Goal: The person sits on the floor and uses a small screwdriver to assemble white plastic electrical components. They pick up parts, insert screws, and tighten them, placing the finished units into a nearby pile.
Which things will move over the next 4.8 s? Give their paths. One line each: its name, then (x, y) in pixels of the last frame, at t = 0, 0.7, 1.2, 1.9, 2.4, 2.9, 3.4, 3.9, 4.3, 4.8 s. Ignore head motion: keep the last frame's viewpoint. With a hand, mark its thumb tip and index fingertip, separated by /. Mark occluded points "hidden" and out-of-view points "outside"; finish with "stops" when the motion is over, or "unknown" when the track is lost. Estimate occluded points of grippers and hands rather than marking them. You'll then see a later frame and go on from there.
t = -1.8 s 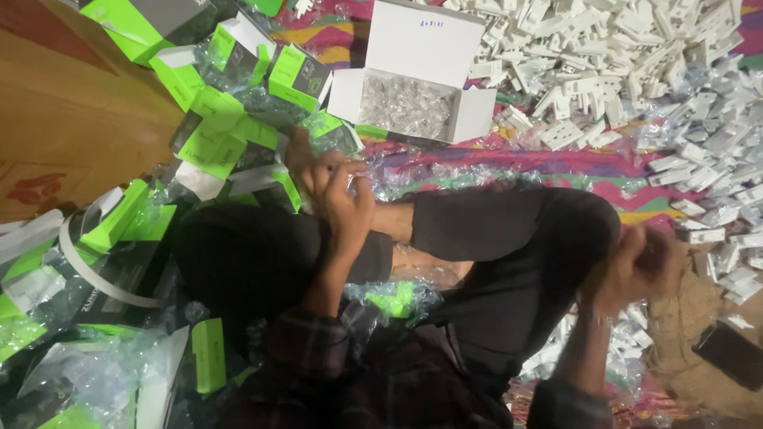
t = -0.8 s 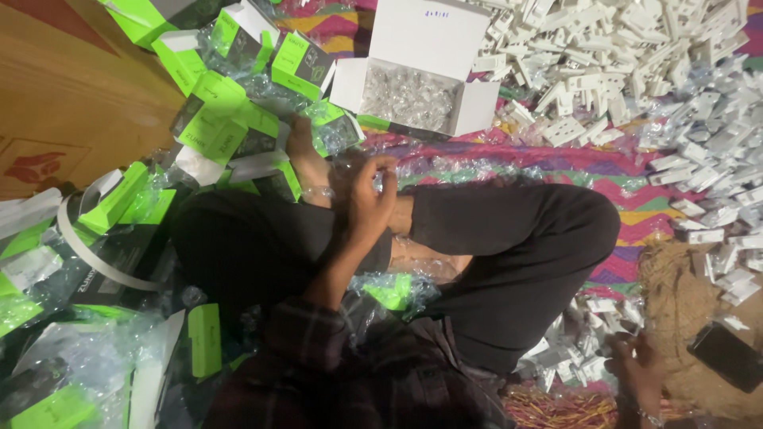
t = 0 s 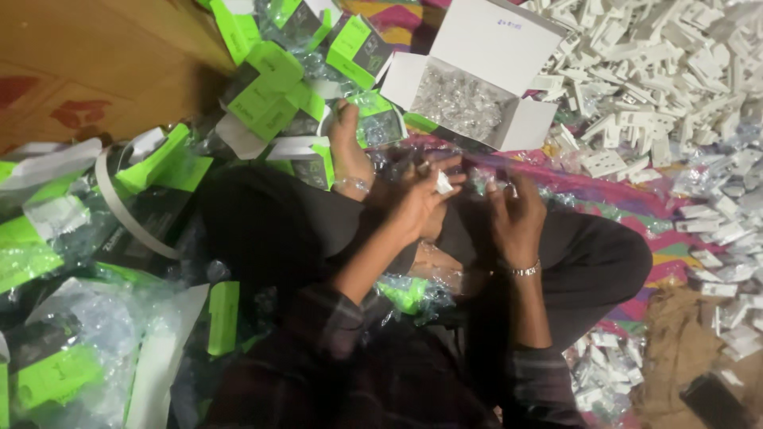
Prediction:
white plastic switch: (444, 182) (431, 186) (420, 174) (433, 192) (422, 181) (432, 188) (435, 183) (434, 175) stops
small yellow-handled screwdriver: (501, 187) (451, 192) (460, 189) (449, 187) (445, 176) (453, 181) (451, 178) (449, 173) (462, 170) (465, 179)
left hand: (434, 173)/(443, 166) (424, 163)/(427, 168) (417, 159)/(426, 164) (430, 176)/(442, 175) (416, 161)/(426, 159) (427, 164)/(438, 168) (431, 160)/(437, 155) (446, 169)/(448, 166) (429, 164)/(439, 154) (427, 163)/(435, 149)
right hand: (495, 186)/(500, 173) (455, 203)/(447, 184) (458, 201)/(458, 186) (442, 200)/(446, 192) (446, 192)/(451, 172) (438, 195)/(448, 196) (441, 190)/(449, 189) (446, 186)/(453, 178) (458, 182)/(459, 175) (446, 185)/(456, 181)

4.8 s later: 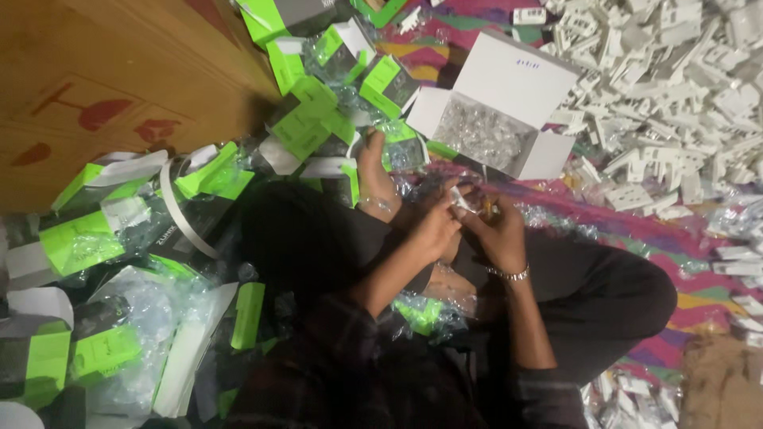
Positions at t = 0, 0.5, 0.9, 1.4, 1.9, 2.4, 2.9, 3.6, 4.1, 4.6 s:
white plastic switch: (460, 200) (456, 193) (464, 202) (468, 215) (463, 190) (451, 196) (454, 195) (455, 193) (463, 185) (463, 187)
small yellow-handled screwdriver: (486, 207) (471, 213) (495, 193) (523, 201) (481, 203) (462, 210) (475, 209) (479, 188) (482, 172) (488, 178)
left hand: (451, 190)/(459, 178) (464, 198)/(462, 198) (461, 197)/(467, 190) (468, 184)/(479, 189) (453, 184)/(454, 172) (455, 188)/(458, 180) (452, 177)/(457, 171) (458, 174)/(470, 174) (470, 195)/(475, 171) (470, 194)/(476, 177)
right hand: (467, 212)/(478, 209) (464, 220)/(469, 211) (486, 203)/(488, 200) (514, 190)/(515, 202) (467, 203)/(473, 206) (455, 214)/(458, 210) (461, 209)/(463, 209) (485, 173)/(480, 180) (473, 178)/(473, 178) (478, 179)/(474, 184)

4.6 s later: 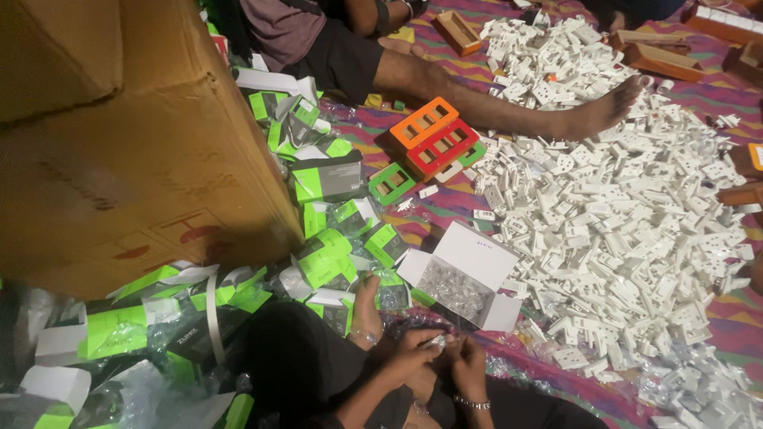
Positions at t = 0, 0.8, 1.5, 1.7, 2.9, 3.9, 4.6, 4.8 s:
small yellow-handled screwdriver: (458, 336) (460, 343) (465, 342) (467, 344) (482, 352) hidden hidden hidden
left hand: (442, 349)/(447, 334) (443, 347)/(443, 344) (452, 354)/(450, 355) (449, 352)/(450, 349) (441, 341)/(443, 335) (432, 334)/(442, 331) (402, 365)/(408, 361) (393, 355)/(397, 356)
right hand: (449, 336)/(446, 340) (452, 341)/(450, 331) (456, 339)/(452, 336) (457, 340)/(451, 338) (472, 344)/(471, 347) (432, 349)/(438, 334) (591, 359)/(584, 346) outside/(590, 417)

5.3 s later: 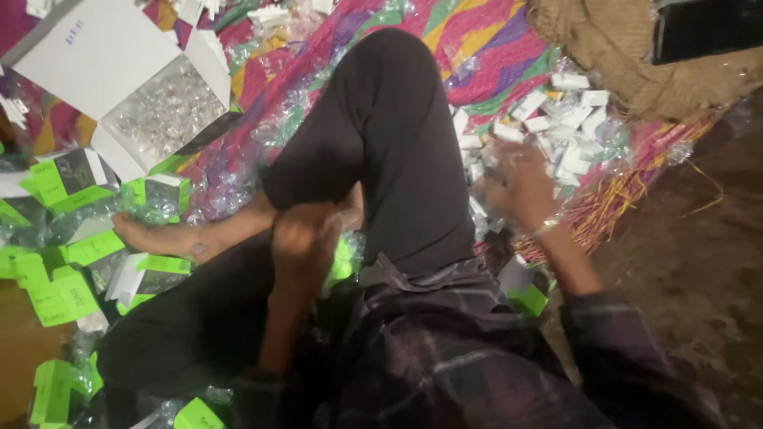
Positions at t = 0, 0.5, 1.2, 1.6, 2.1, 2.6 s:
small heap of white switches: (551, 137) (540, 143) (555, 150) (538, 159) (569, 155) (560, 148)
clear plastic wrapper: (337, 224) (329, 235) (319, 247) (295, 287) (109, 402) hidden
left hand: (317, 223)/(311, 216) (252, 267)/(244, 256) (312, 264)/(310, 262) (269, 315)/(266, 316) (135, 415)/(98, 403) outside
right hand: (497, 178)/(515, 155) (463, 187)/(460, 168) (420, 139)/(414, 118) (546, 101)/(563, 76) (456, 215)/(447, 190) (520, 153)/(524, 135)

